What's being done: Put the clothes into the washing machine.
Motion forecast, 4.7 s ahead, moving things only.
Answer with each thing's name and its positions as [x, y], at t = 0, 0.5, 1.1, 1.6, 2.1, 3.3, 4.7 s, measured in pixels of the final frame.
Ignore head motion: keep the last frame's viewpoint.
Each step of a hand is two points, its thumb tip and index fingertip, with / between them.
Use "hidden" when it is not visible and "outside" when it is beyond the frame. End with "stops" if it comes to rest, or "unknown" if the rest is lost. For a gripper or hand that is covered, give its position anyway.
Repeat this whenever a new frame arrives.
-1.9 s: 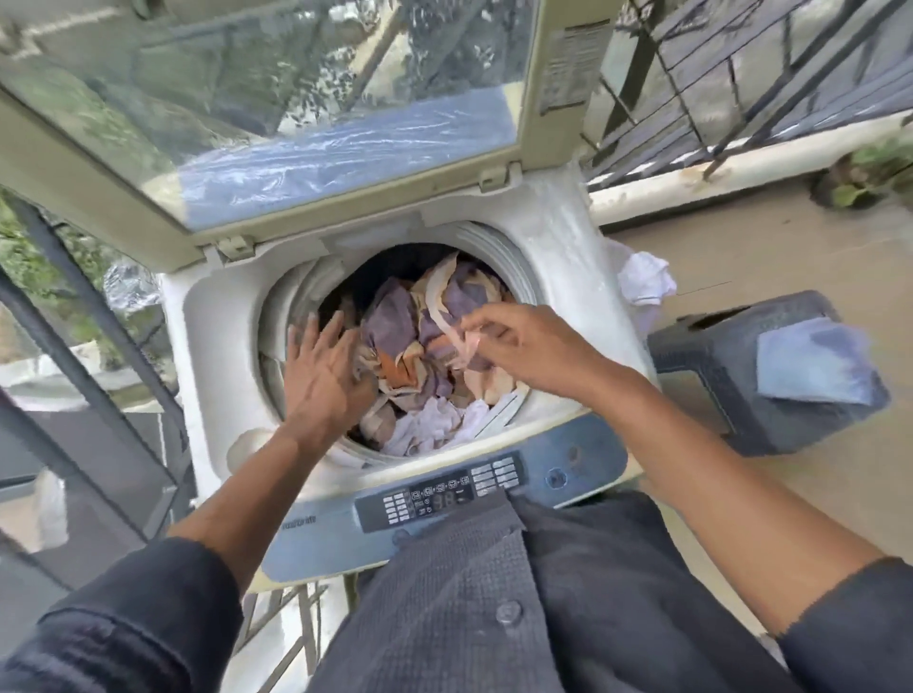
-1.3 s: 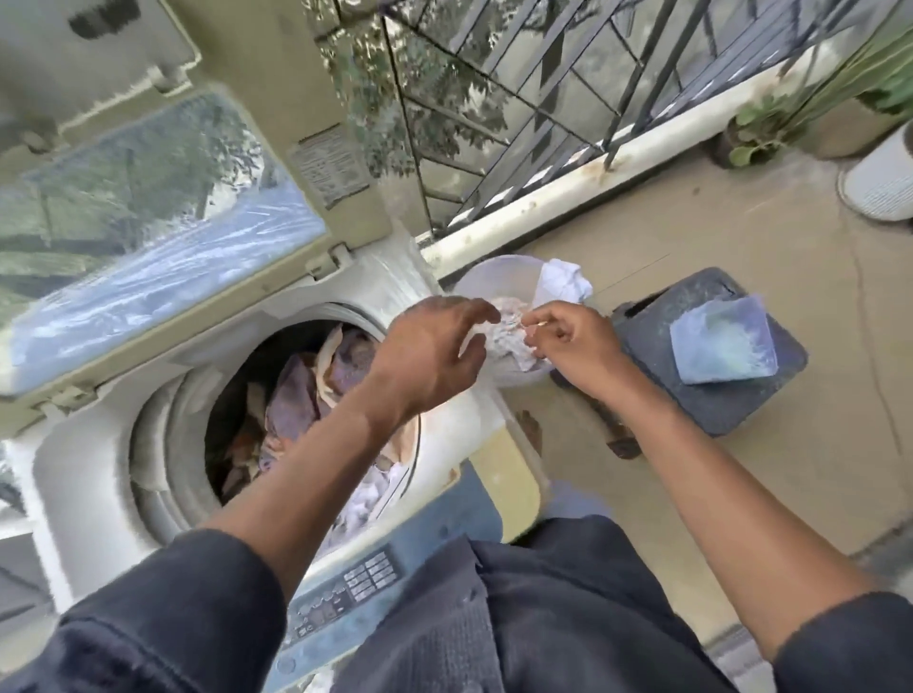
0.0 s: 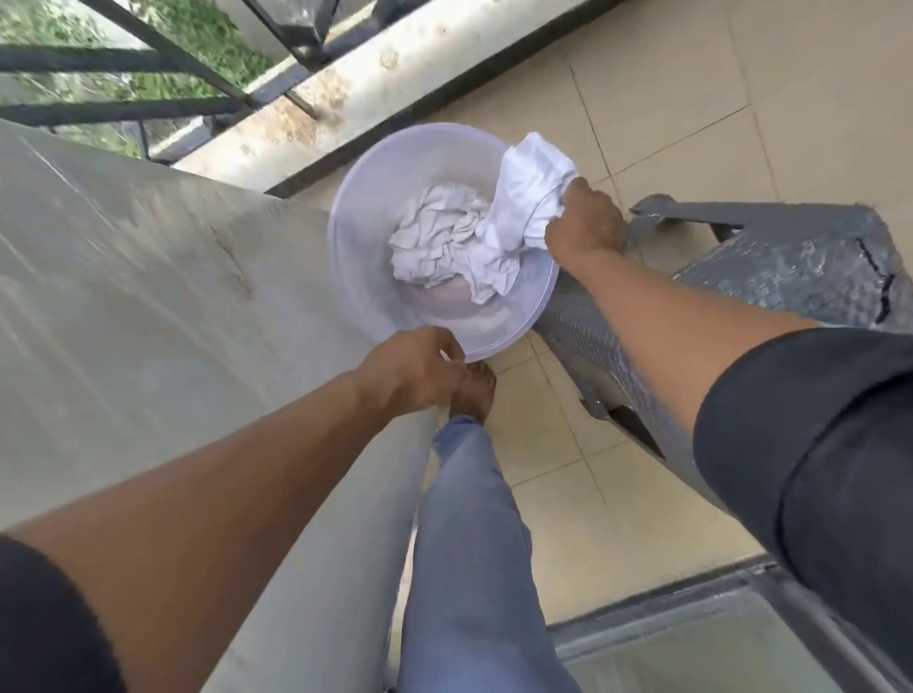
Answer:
small white cloth: [531, 193] [537, 219] [453, 551] hidden hidden outside outside
left hand: [461, 367]/[461, 361] [485, 343]/[457, 320] [294, 404]/[331, 375] unknown
right hand: [560, 224]/[573, 200] [492, 262]/[505, 266] unknown

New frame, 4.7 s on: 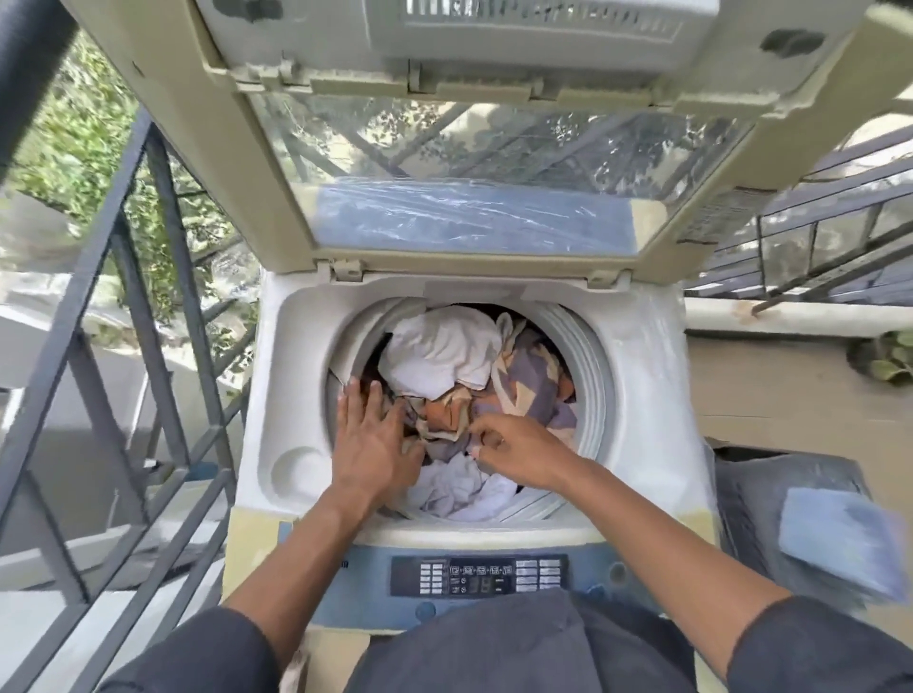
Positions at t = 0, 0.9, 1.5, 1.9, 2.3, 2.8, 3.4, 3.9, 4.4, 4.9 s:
larger white garment: [613, 392] [613, 392] [613, 392] [613, 392] [613, 392] [613, 392] [627, 380] [734, 374] [754, 398] [829, 401]
left hand: [425, 434]/[402, 396] [712, 451]/[705, 420] [779, 430]/[747, 420] [663, 425]/[654, 395] [606, 435]/[599, 411] [588, 425]/[575, 414] [589, 413]/[581, 399] [685, 376]/[716, 364] [782, 367]/[798, 368] outside
right hand: [478, 451]/[471, 431] [733, 448]/[739, 441] [778, 442]/[768, 436] [693, 431]/[686, 425] [628, 427]/[621, 419] [578, 418]/[571, 400] [629, 419]/[618, 405] [724, 403]/[714, 384] [799, 393]/[803, 383] outside

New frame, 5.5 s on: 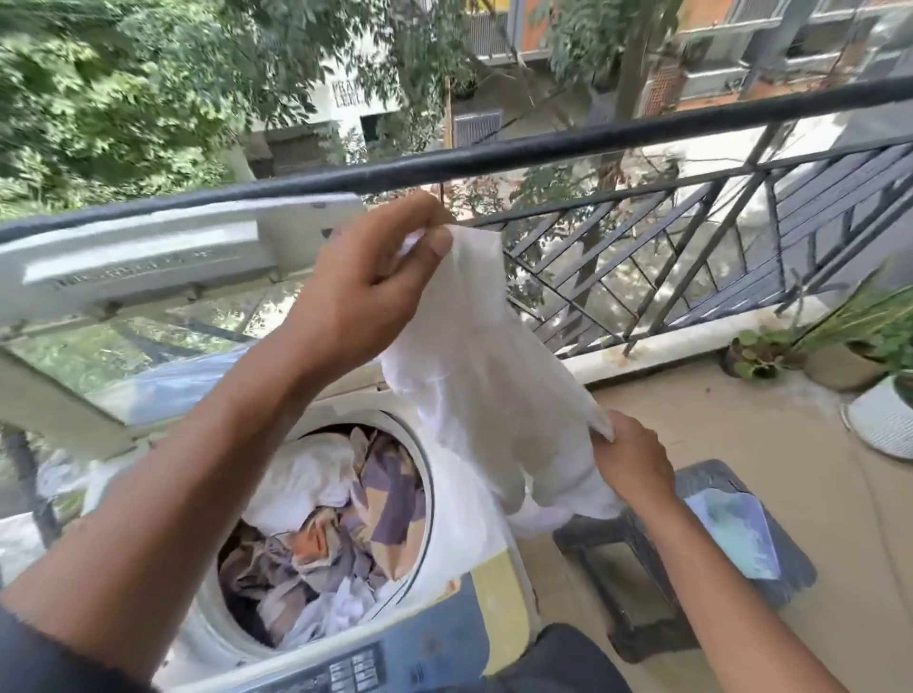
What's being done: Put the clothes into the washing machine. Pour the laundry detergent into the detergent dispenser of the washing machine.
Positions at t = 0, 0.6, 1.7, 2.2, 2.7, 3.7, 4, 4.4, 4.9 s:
larger white garment: [488, 386] [480, 392] [298, 551] [292, 580] [332, 524] [294, 530] [329, 559] stops
left hand: [440, 232]/[439, 256] [420, 519]/[366, 411] [220, 576]/[263, 540] [228, 557]/[258, 553] [227, 571]/[227, 510] [231, 579]/[214, 519] [243, 580]/[213, 517] [243, 585]/[212, 519] [259, 503]/[247, 475]
right hand: [600, 425]/[592, 433] [517, 361]/[482, 336] [353, 612]/[331, 458] [284, 638]/[292, 522] [327, 525]/[335, 475] [297, 543]/[296, 494] [354, 545]/[343, 498] [355, 571]/[363, 533] [318, 482]/[316, 478]

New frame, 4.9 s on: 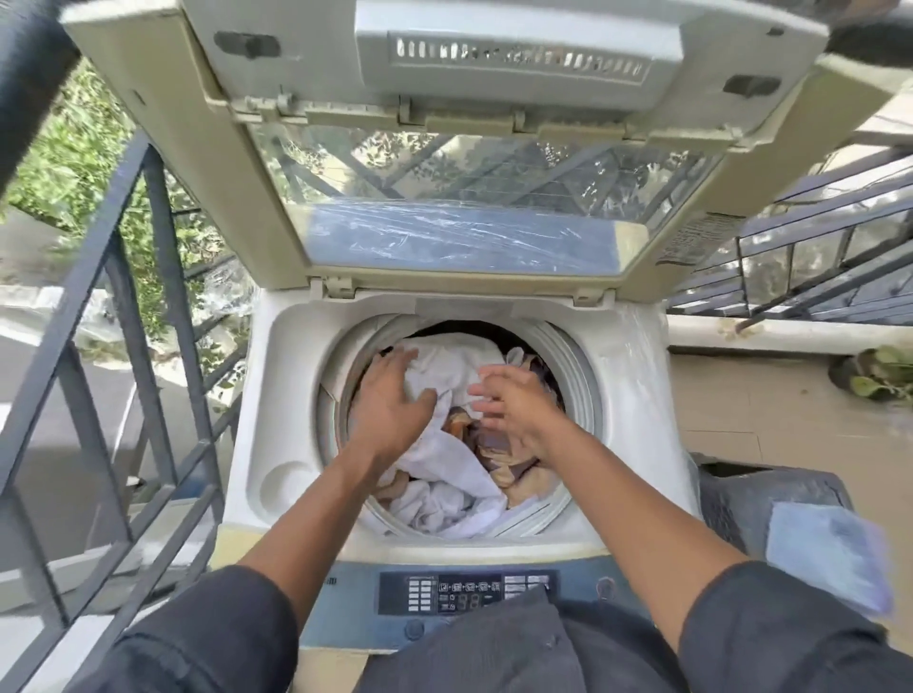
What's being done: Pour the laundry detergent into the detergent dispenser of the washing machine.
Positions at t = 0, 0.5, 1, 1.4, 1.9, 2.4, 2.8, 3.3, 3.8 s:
grey detergent dispenser drawer: [461, 309] [461, 309] [464, 309] [464, 312] [465, 319] stops
left hand: [430, 389]/[413, 353] [431, 302]/[443, 305] [429, 298]/[436, 312] [431, 300]/[438, 314] [427, 322]/[437, 335] [428, 338]/[439, 349] [429, 342]/[437, 352] [476, 393]/[483, 402] [642, 417]/[630, 415]
right hand: [482, 383]/[475, 377] [499, 303]/[493, 311] [502, 300]/[494, 310] [502, 299]/[489, 318] [508, 328]/[492, 345] [511, 339]/[493, 353] [510, 341]/[496, 353] [553, 380]/[536, 384] [710, 435]/[694, 437]

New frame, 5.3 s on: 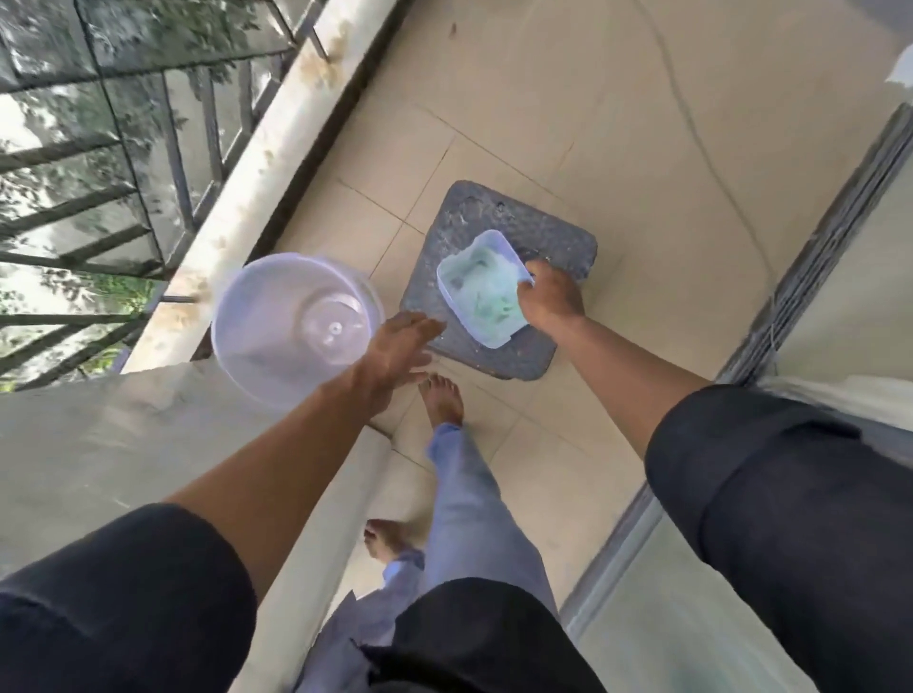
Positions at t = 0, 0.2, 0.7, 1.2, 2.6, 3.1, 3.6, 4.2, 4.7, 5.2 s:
translucent plastic detergent tub: [485, 289] [486, 289] [461, 283] [185, 320] outside outside outside outside outside outside
small green plastic scoop: [495, 310] [495, 310] [495, 310] [495, 310] outside outside outside outside outside outside
left hand: [444, 323]/[434, 319] [439, 315]/[435, 314] [396, 305]/[390, 311] [23, 381]/[105, 335] outside outside outside outside outside outside
right hand: [524, 280]/[527, 271] [523, 273]/[520, 277] [514, 275]/[526, 300] [236, 296]/[285, 317] outside outside outside outside outside outside

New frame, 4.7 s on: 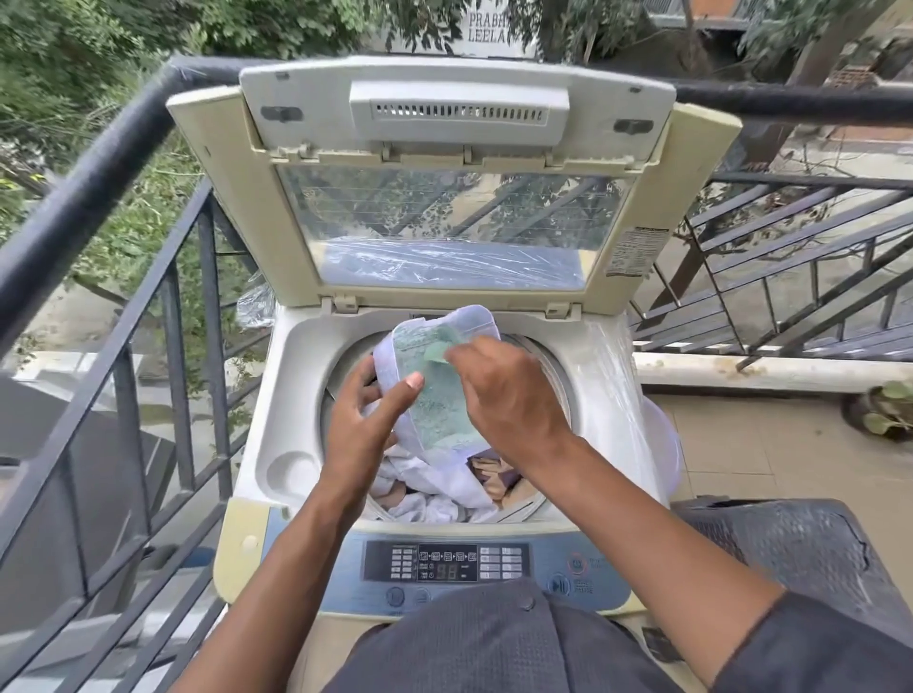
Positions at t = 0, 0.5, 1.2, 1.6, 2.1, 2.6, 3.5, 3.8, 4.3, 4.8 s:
translucent plastic detergent tub: [435, 383] [431, 388] [423, 389] [415, 395] [410, 397] [410, 396] [409, 396] [410, 398] [398, 397] [386, 396]
small green plastic scoop: [441, 353] [443, 383] [432, 433] [435, 430] [429, 431] [431, 431] [447, 424] [451, 419] [459, 372] [450, 339]
left hand: [425, 380]/[414, 350] [418, 376]/[398, 346] [420, 385]/[377, 361] [412, 386]/[360, 377] [402, 388]/[352, 380] [401, 381]/[348, 379] [400, 380]/[361, 378] [398, 384]/[360, 385] [379, 382]/[332, 399] [368, 385]/[330, 401]
right hand: [484, 376]/[461, 370] [477, 387]/[467, 391] [437, 432]/[440, 419] [462, 424]/[464, 415] [473, 425]/[473, 418] [475, 424]/[475, 418] [484, 424]/[483, 417] [489, 410]/[490, 406] [495, 366]/[494, 363] [475, 329]/[471, 324]

